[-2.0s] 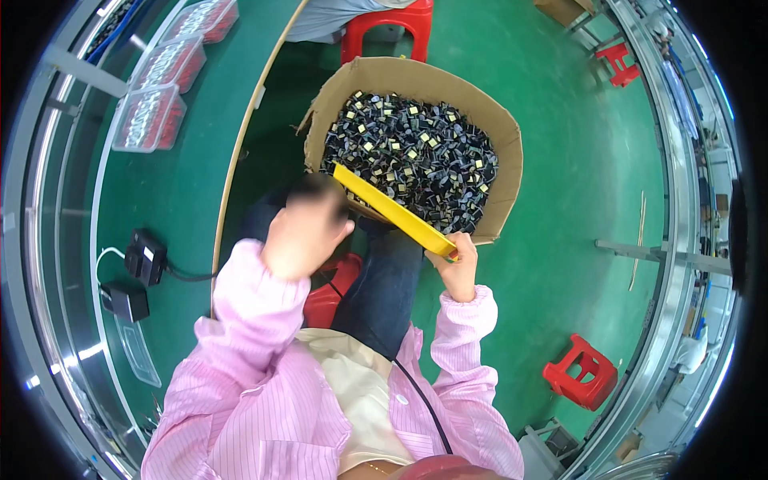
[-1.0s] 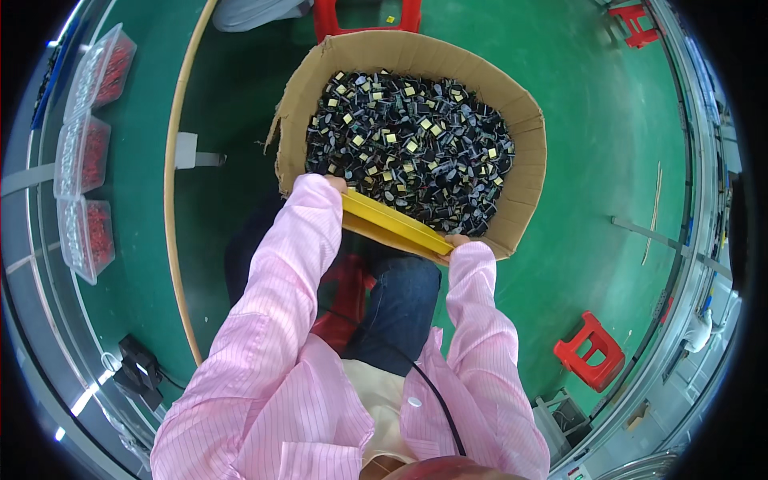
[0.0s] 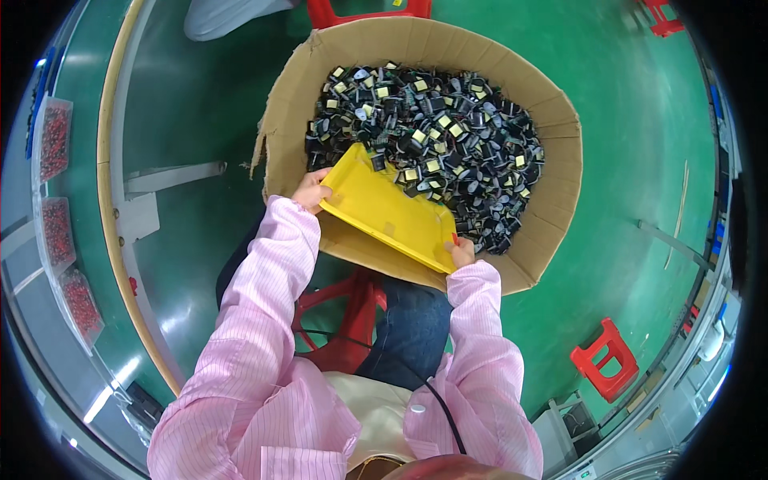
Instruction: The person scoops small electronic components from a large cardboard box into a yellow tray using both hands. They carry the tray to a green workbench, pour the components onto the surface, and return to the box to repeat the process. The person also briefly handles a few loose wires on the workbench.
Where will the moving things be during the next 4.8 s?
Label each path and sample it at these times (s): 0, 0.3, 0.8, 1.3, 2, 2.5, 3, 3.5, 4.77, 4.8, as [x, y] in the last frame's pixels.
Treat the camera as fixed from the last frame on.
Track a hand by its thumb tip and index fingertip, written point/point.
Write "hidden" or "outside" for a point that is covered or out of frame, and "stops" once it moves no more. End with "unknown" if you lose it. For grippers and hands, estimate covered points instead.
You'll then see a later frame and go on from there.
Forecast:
yellow plastic tray: [389, 211] [381, 218] [388, 220] [393, 224] [393, 224] [388, 231] [397, 179] [389, 158] stops
batch of small black electronic components: [422, 156] [422, 156] [422, 156] [422, 156] [414, 175] [406, 189] [420, 146] [412, 151] [411, 179] [414, 181]
left hand: [331, 198]/[346, 175] [327, 205]/[338, 187] [348, 192]/[347, 184] [405, 95]/[403, 72] [401, 189]/[392, 177] [340, 201]/[333, 196] [355, 144]/[354, 137] [342, 75]/[330, 70] [386, 79]/[379, 66] [394, 79]/[388, 65]
right hand: [444, 243]/[444, 240] [438, 244]/[442, 242] [447, 230]/[455, 236] [494, 137]/[509, 123] [420, 192]/[427, 185] [441, 244]/[441, 243] [459, 194]/[464, 192] [533, 170]/[544, 171] [506, 114]/[517, 108] [509, 109]/[522, 104]

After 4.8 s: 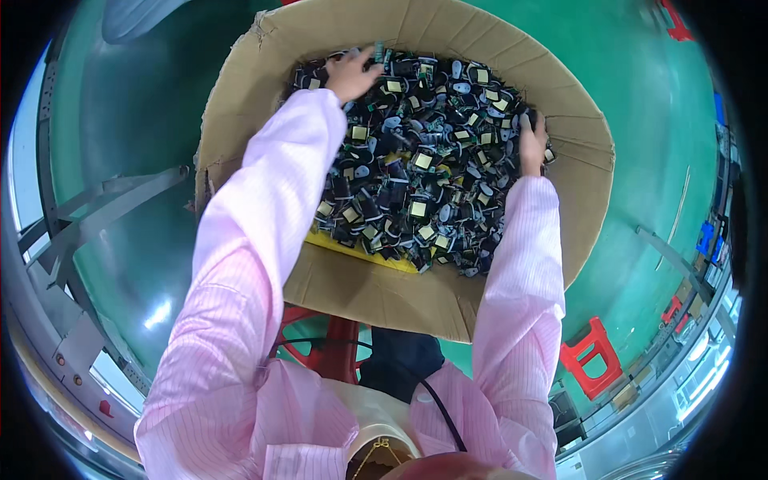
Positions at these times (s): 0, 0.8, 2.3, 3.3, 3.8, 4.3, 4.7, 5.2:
yellow plastic tray: [384, 209] [384, 209] [385, 233] [360, 437] [382, 442] outside outside outside
batch of small black electronic components: [402, 192] [379, 208] [389, 191] [401, 263] [430, 288] [361, 403] outside outside
left hand: [381, 68]/[373, 49] [362, 192]/[374, 176] [278, 166]/[293, 170] [187, 242]/[214, 230] [125, 269]/[185, 247] [121, 437]/[160, 433] outside/[154, 470] outside
right hand: [522, 115]/[535, 108] [410, 213]/[418, 185] [476, 242]/[449, 236] [537, 349]/[537, 338] [564, 361]/[564, 343] [564, 400]/[558, 388] outside outside

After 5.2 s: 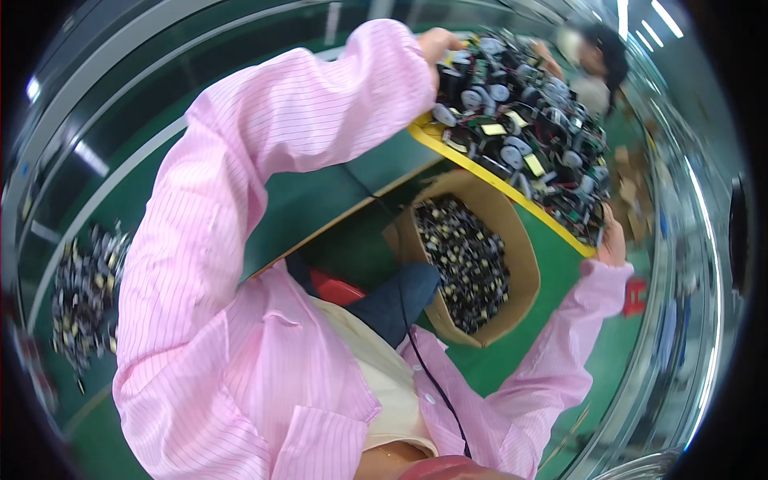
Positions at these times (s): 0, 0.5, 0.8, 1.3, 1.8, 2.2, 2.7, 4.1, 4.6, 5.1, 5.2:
yellow plastic tray: [518, 142] [345, 15] [80, 116] [32, 323] [46, 317] [54, 321] [48, 301] hidden hidden hidden hidden
batch of small black electronic components: [523, 130] [351, 5] [129, 93] [76, 313] [82, 310] [99, 314] [78, 284] [75, 310] [70, 306] [27, 257] hidden
left hand: [460, 49]/[459, 69] outside unknown
right hand: [603, 206]/[595, 197] [540, 43]/[522, 28] outside [59, 225]/[59, 221] [67, 259]/[65, 255] [84, 284]/[74, 289] [81, 236]/[60, 224] [60, 277]/[41, 268] [43, 268]/[31, 258] unknown

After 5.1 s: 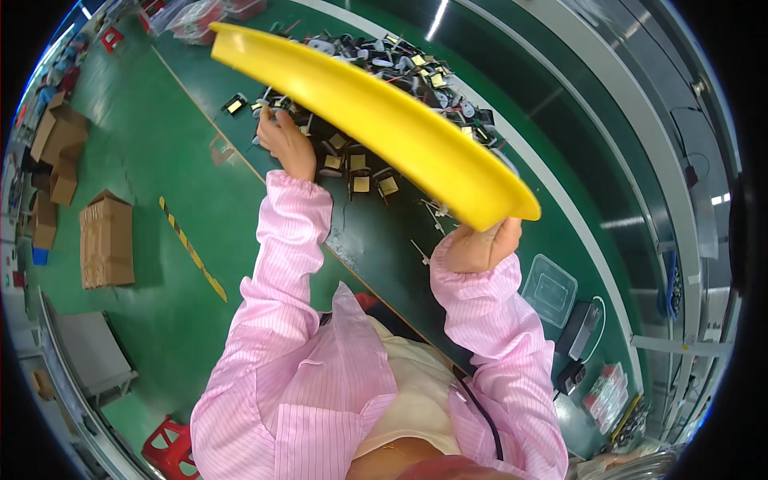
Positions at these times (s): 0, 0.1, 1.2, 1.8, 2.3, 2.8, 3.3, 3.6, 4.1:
yellow plastic tray: [378, 120] [390, 112] [423, 87] [403, 101] [405, 90] [451, 81] [602, 163] [664, 349] outside
batch of small black electronic components: [384, 90] [369, 64] [326, 137] [338, 166] [393, 153] stops
left hand: [286, 113]/[271, 107] [289, 107]/[273, 102] [239, 87]/[227, 88] [245, 79]/[249, 81] [261, 80]/[257, 84] [256, 79]/[257, 79] [243, 87]/[243, 85] [217, 88]/[221, 91] [208, 65]/[208, 69]
right hand: [502, 207]/[481, 191] [511, 205]/[491, 176] [538, 167]/[520, 144] [530, 134]/[507, 126] [533, 122]/[513, 101] [566, 133]/[551, 108] [676, 262]/[680, 237] [669, 416]/[681, 399] outside

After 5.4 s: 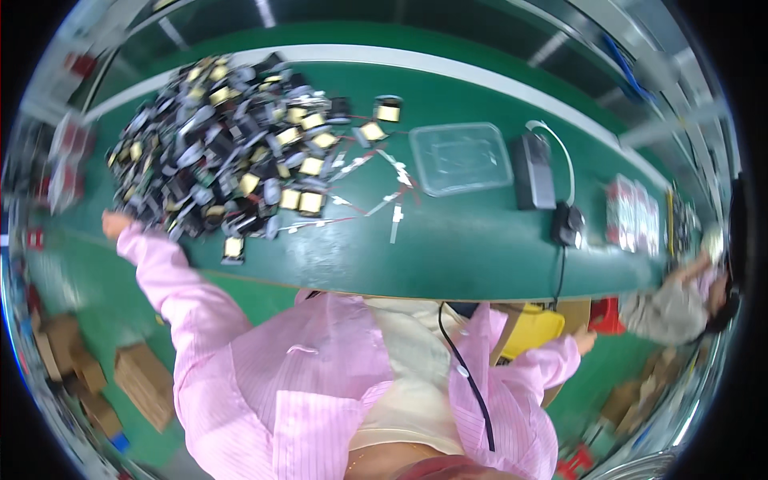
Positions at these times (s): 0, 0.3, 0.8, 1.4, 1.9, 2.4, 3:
left hand: [109, 213]/[108, 216] [116, 213]/[123, 214] [122, 221]/[125, 219] [121, 232]/[123, 228] [128, 235]/[128, 230] [124, 219]/[126, 213] [124, 267]/[124, 259]
right hand: [585, 324]/[590, 330] [652, 307]/[654, 308] [622, 209]/[628, 201] [444, 213]/[437, 189] [426, 224]/[421, 215] [373, 261]/[356, 248] [367, 274]/[360, 263]

